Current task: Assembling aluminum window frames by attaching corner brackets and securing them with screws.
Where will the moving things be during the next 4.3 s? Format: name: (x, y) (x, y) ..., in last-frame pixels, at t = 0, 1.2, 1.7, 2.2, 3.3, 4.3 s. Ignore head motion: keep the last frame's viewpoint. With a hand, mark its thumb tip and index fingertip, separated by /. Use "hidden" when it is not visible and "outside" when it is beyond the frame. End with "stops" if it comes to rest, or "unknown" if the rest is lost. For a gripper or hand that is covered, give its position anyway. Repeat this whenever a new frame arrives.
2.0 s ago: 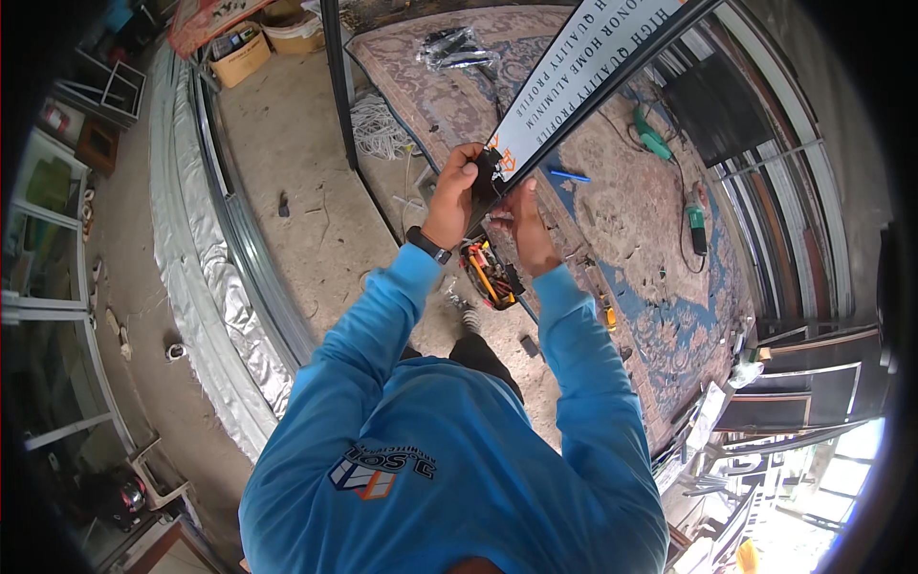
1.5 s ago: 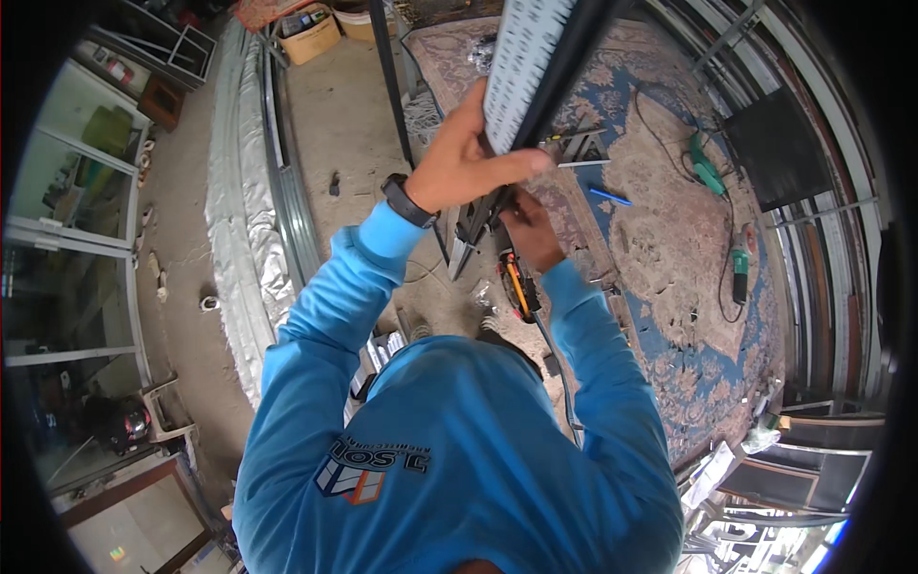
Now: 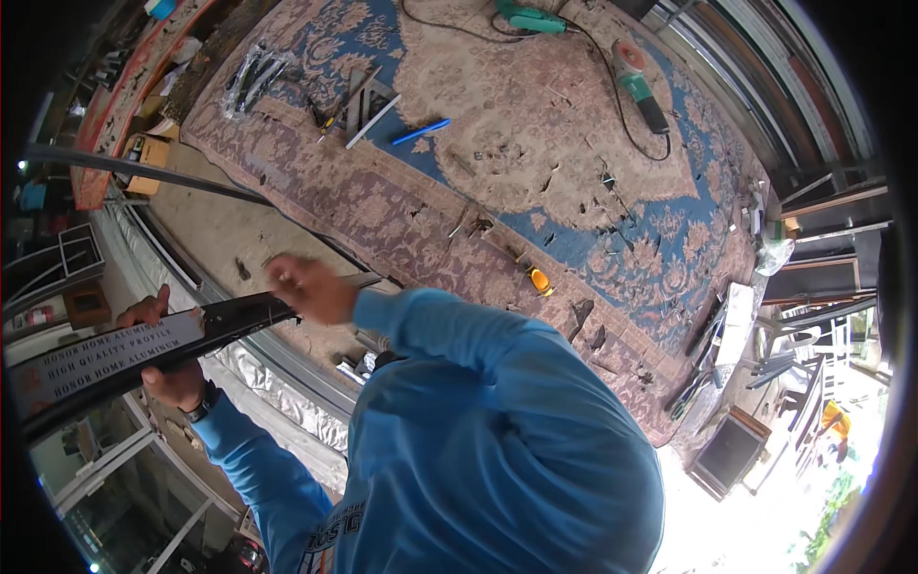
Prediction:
black aluminum window frame: (215, 324) (218, 271) (226, 270) (227, 253) (235, 212) (248, 208)
left hand: (150, 373)/(135, 308) (187, 289)/(166, 232) (186, 297)/(168, 231) (187, 275)/(176, 220) (205, 237)/(174, 148) (501, 159)/(508, 155)
right hand: (278, 287)/(276, 277) (488, 161)/(489, 156) (464, 176)/(470, 167) (532, 192)/(541, 187) (498, 170)/(510, 167) (547, 223)/(551, 233)

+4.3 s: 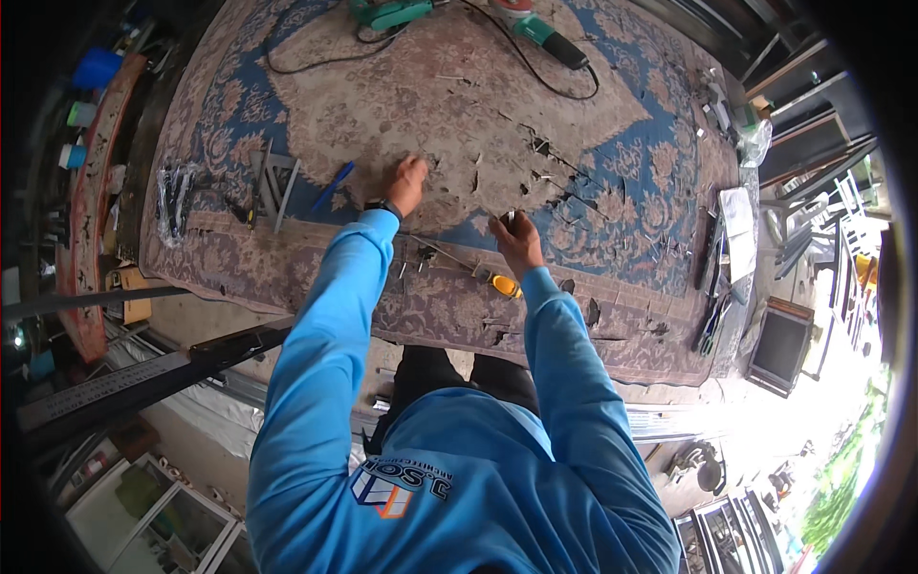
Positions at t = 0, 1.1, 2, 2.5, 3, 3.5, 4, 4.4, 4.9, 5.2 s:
small metal fitting with screw: (511, 217) (447, 339) (507, 240) (560, 219) (531, 194) (527, 218) (530, 227) (536, 225) (529, 230) (533, 236)
left hand: (422, 174)/(427, 166) (418, 339)/(434, 329) (492, 233)/(499, 229) (493, 216)/(492, 210) (504, 210)/(507, 207) (519, 222)/(519, 217) (525, 232)/(524, 226) (533, 237)/(531, 229) (527, 244)/(523, 230) (528, 247)/(526, 231)
right hand: (491, 221)/(501, 228) (439, 350)/(437, 341) (508, 243)/(515, 236) (556, 216)/(559, 204) (537, 199)/(535, 191) (539, 223)/(534, 215) (544, 230)/(540, 224) (542, 229)/(541, 225) (546, 234)/(544, 228) (551, 240)/(549, 233)

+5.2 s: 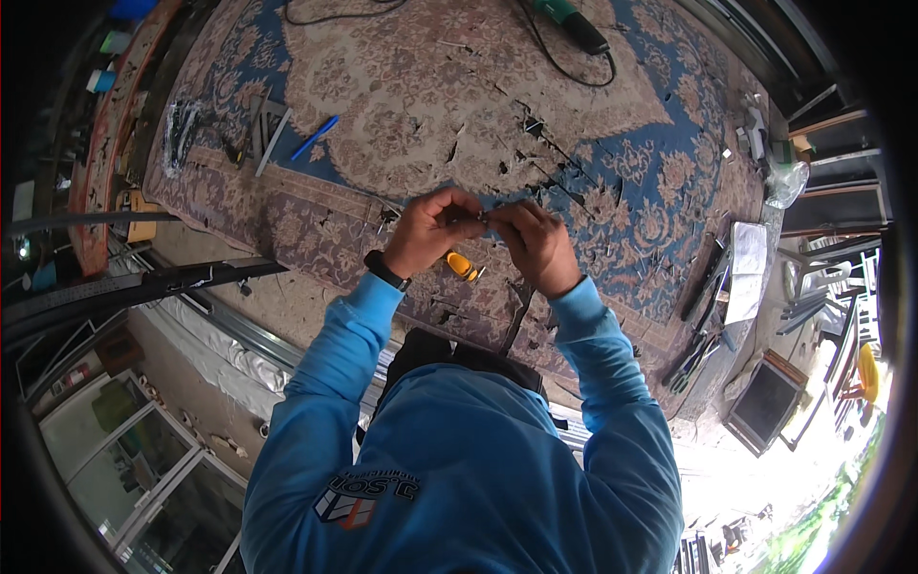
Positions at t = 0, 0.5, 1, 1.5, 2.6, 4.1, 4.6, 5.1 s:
small metal fitting with screw: (483, 217) (493, 221) (498, 214) (503, 215) hidden (516, 219) (516, 229) (511, 229)
left hand: (477, 228)/(479, 211) (486, 226)/(488, 213) (495, 217)/(488, 188) (495, 227)/(500, 199) (501, 212)/(499, 203) (506, 226)/(506, 213) (509, 235)/(513, 221) (499, 237)/(504, 223)
right hand: (501, 225)/(500, 216) (503, 223)/(503, 219) (507, 215)/(507, 215) (512, 216)/(516, 218) (585, 213)/(584, 208) (532, 223)/(520, 221) (532, 225)/(520, 236) (518, 225)/(511, 243)

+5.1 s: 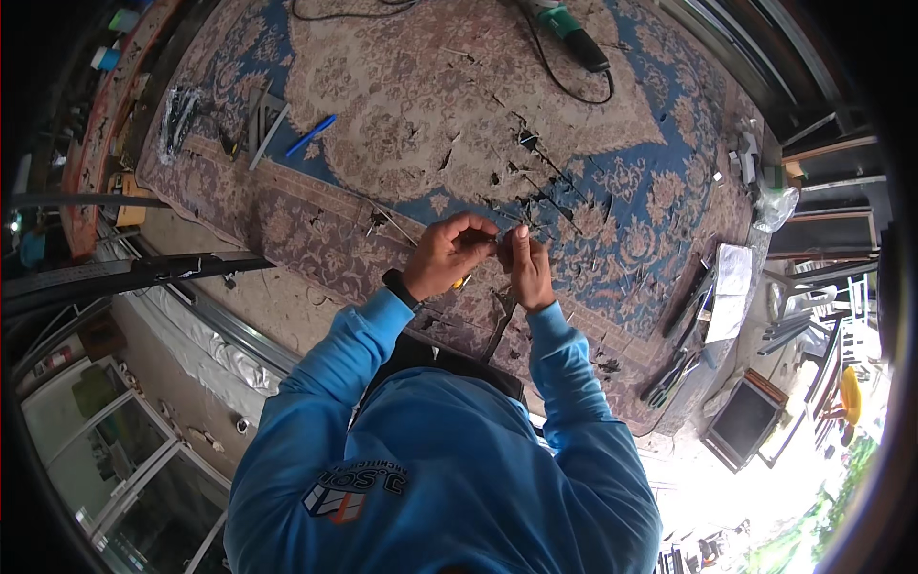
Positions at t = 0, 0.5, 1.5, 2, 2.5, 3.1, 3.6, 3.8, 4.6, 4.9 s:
small metal fitting with screw: (499, 240) (499, 240) (386, 328) (349, 357) (350, 353) (377, 339) (391, 352) (390, 348) (404, 353) (406, 357)
left hand: (487, 247)/(493, 234) (491, 248)/(493, 235) (462, 271)/(461, 261) (340, 360)/(340, 354) (346, 359)/(344, 350) (386, 350)/(387, 347) (263, 417)/(259, 409) (255, 422)/(249, 414) (246, 463)/(234, 447) (238, 511)/(219, 494)
right hand: (507, 236)/(498, 253) (505, 235)/(499, 265) (472, 262)/(474, 248) (356, 358)/(360, 355) (356, 357)/(358, 351) (371, 328)/(370, 322) (392, 358)/(395, 356) (391, 354)/(394, 352) (404, 358)/(409, 356) (410, 365)/(413, 363)

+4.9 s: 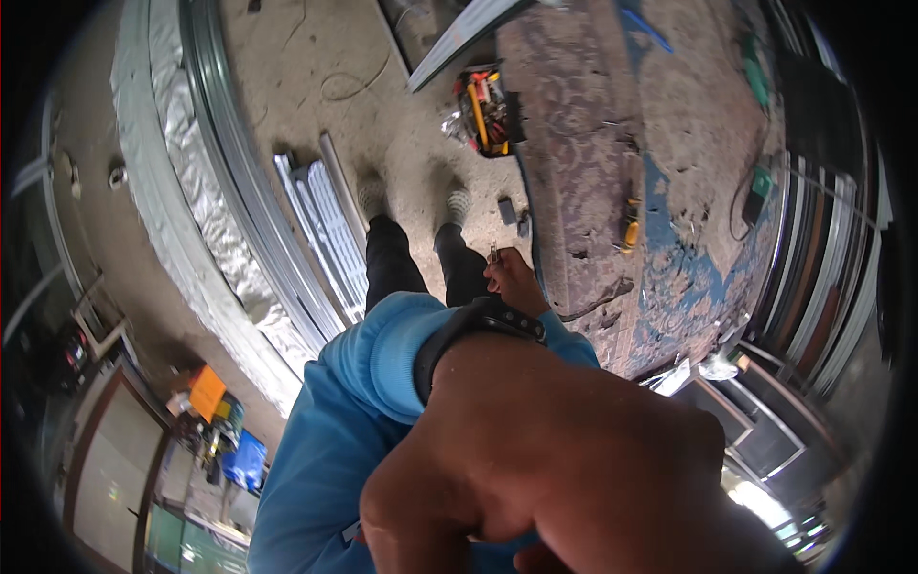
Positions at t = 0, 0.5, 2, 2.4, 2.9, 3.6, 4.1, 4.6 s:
small metal fitting with screw: (493, 254) (628, 299) hidden hidden hidden hidden hidden hidden
left hand: outside/(699, 534) (677, 392)/(687, 358) unknown
right hand: (495, 266)/(493, 264) (619, 309)/(619, 304) unknown

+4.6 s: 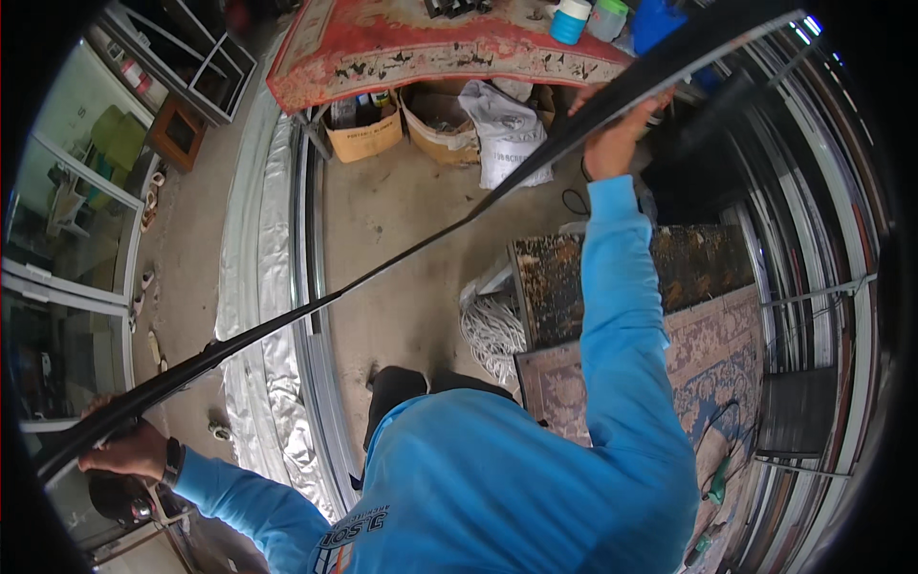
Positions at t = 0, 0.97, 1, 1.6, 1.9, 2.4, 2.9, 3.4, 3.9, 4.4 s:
black aluminum window frame: (402, 258) outside outside (365, 28) (357, 38) (370, 46) (385, 35) (418, 11) (409, 28) (400, 122)
left hand: (86, 466)/(89, 405) outside outside (232, 13)/(239, 17) (246, 14)/(255, 17) (272, 5)/(279, 8) (267, 4)/(275, 7) outside outside/(282, 0) (310, 80)/(311, 88)
right hand: (661, 109)/(592, 95) (690, 57)/(668, 53) (681, 51)/(658, 48) (524, 14)/(523, 20) (519, 22)/(520, 33) (519, 19)/(522, 33) (514, 8)/(517, 21) (529, 6)/(528, 14) (525, 9)/(518, 18) (526, 49)/(526, 59)

